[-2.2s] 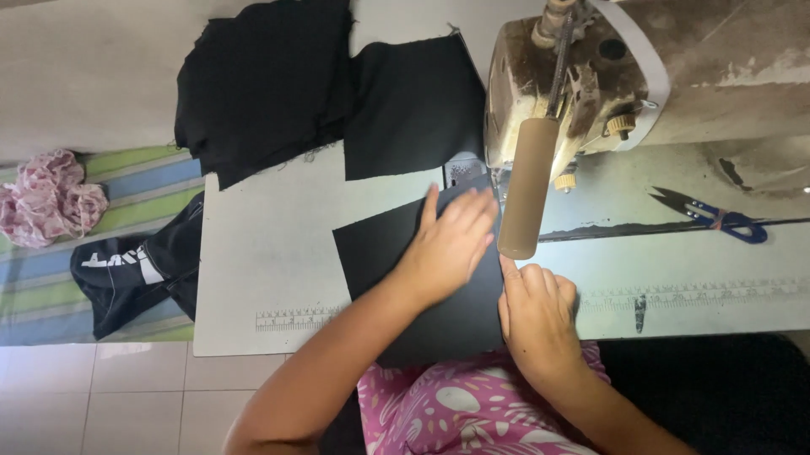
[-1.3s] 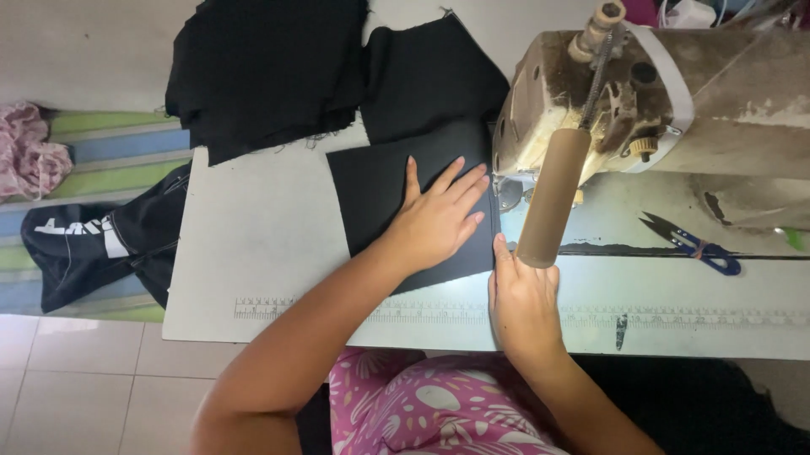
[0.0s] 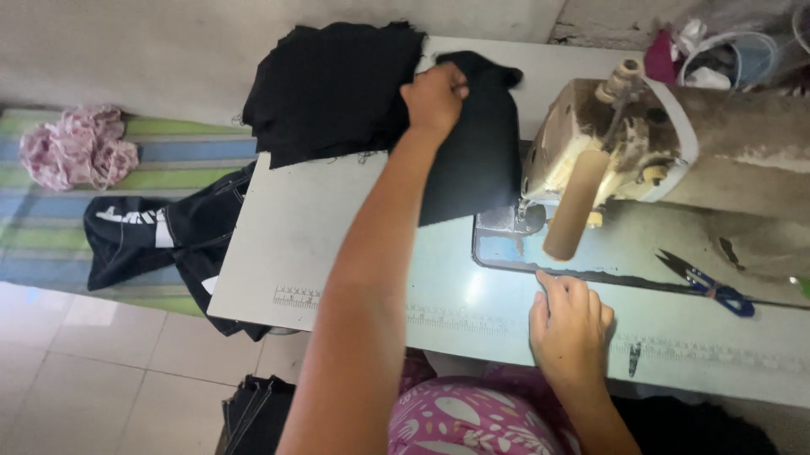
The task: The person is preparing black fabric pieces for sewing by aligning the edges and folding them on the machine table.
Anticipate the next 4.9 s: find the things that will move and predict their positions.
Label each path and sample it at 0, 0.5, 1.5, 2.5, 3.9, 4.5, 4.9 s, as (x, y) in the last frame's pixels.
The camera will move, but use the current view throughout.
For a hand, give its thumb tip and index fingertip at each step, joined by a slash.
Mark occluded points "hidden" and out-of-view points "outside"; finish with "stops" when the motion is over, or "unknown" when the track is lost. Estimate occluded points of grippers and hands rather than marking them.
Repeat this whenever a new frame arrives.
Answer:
black fabric piece: (471, 162) (461, 251) (467, 254) (481, 218) (478, 156) (488, 133) (488, 133)
black fabric piece: (475, 73) (464, 379) (464, 379) (464, 379) (521, 325) (533, 326) (474, 305)
left hand: (456, 90)/(459, 82) (454, 239)/(480, 237) (518, 271)/(525, 228) (481, 292)/(524, 285) (496, 227)/(511, 229) (486, 331)/(513, 285) (523, 283)/(524, 248)
right hand: (540, 298)/(540, 272) (532, 294)/(510, 277) (544, 351)/(515, 331) (554, 348)/(519, 319) (528, 287)/(537, 292) (537, 289)/(531, 271) (520, 321)/(524, 288)

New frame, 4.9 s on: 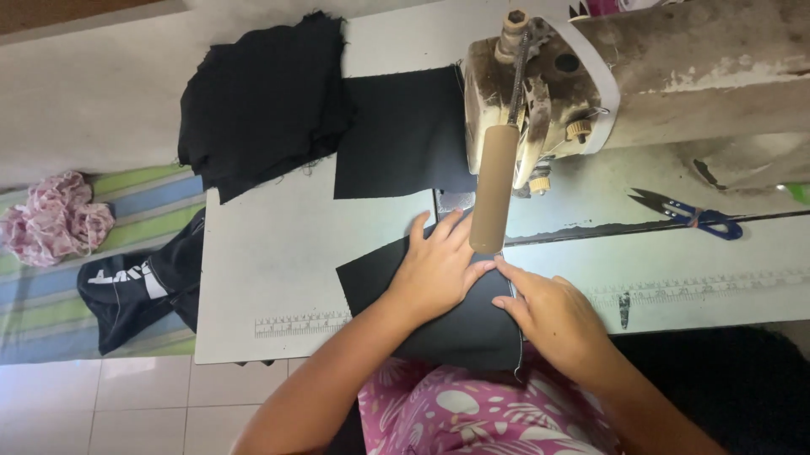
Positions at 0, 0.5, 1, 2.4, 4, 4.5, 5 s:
black fabric piece: (437, 303) (433, 301) (431, 291) (409, 223) (331, 220) (334, 201) (334, 201)
left hand: (493, 262)/(488, 225) (476, 250)/(481, 212) (474, 239)/(480, 210) (467, 216)/(472, 185) (377, 205)/(368, 169) (477, 331)/(472, 317) (459, 320)/(463, 315)
right hand: (499, 300)/(498, 265) (493, 304)/(493, 270) (490, 291)/(498, 267) (519, 276)/(493, 251) (681, 210)/(704, 175) unknown

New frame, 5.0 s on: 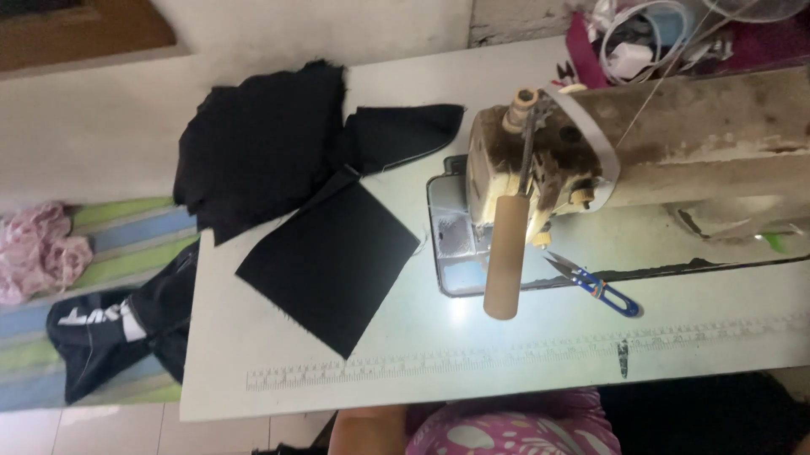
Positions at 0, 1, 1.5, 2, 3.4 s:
blue thread snips: (594, 284) (687, 230) (687, 230) (684, 226) (681, 261)

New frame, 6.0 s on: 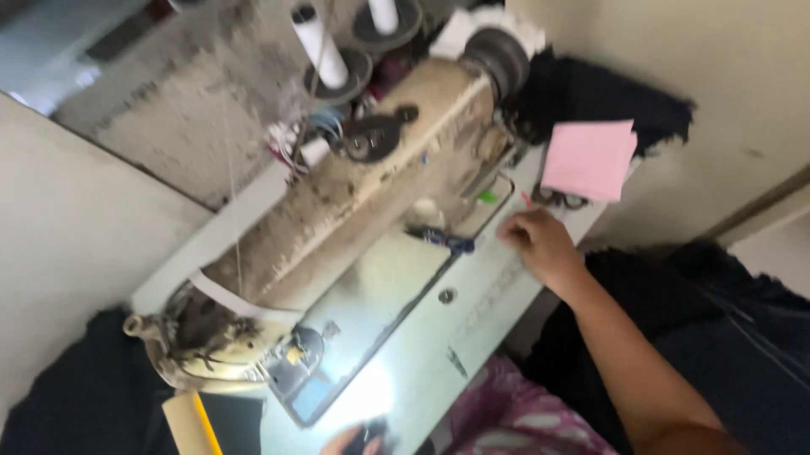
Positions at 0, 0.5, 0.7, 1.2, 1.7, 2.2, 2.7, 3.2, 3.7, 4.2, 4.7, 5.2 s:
metal bobbin case: (372, 431) (366, 416) hidden hidden hidden hidden hidden (385, 335) (390, 339) (386, 338) (391, 346) (394, 341)
small metal bobbin: (447, 296) (447, 296) (447, 296) (447, 296) (447, 296) (447, 296) (436, 300) (408, 320) hidden hidden hidden hidden
small metal bobbin: hidden (504, 234) (512, 244) (476, 251) (464, 247) (435, 245) (407, 244) stops
left hand: (380, 434)/(364, 421) (365, 425)/(363, 415) (353, 397)/(368, 388) (481, 275)/(466, 253) (464, 253)/(459, 247) (423, 253)/(410, 254) (400, 300)/(406, 298) (401, 337)/(389, 325) (371, 331)/(372, 332) (376, 340)/(379, 347) (378, 339)/(377, 341) (380, 336)/(380, 340)
right hand: (504, 227)/(502, 226) (517, 222)/(514, 225) (516, 222)/(515, 224) (481, 236)/(484, 229) (487, 249)/(500, 258) (476, 279)/(474, 276) (429, 315)/(419, 301) (399, 336)/(391, 322) (395, 348)/(393, 328) (394, 344)/(396, 325) (395, 354)/(391, 335) (399, 346)/(386, 338)

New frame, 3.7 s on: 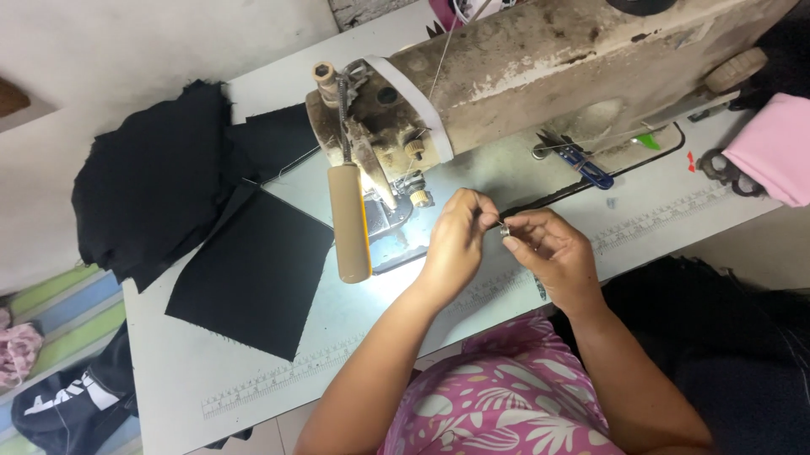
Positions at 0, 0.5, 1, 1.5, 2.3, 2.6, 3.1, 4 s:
metal bobbin case: (504, 230) (508, 226) (513, 234) (508, 234) (483, 203) (484, 202) (480, 210) hidden
left hand: (493, 213)/(492, 215) (501, 223)/(500, 230) (498, 223)/(495, 225) (500, 222)/(499, 225) (499, 215)/(486, 198) (480, 198)/(487, 197) (470, 205)/(475, 204) (426, 272)/(419, 279)
right hand: (506, 241)/(511, 221) (509, 236)/(521, 219) (512, 244)/(519, 224) (509, 241)/(501, 228) (491, 187)/(488, 185) (508, 183)/(498, 189) (595, 215)/(600, 212) (423, 260)/(430, 273)

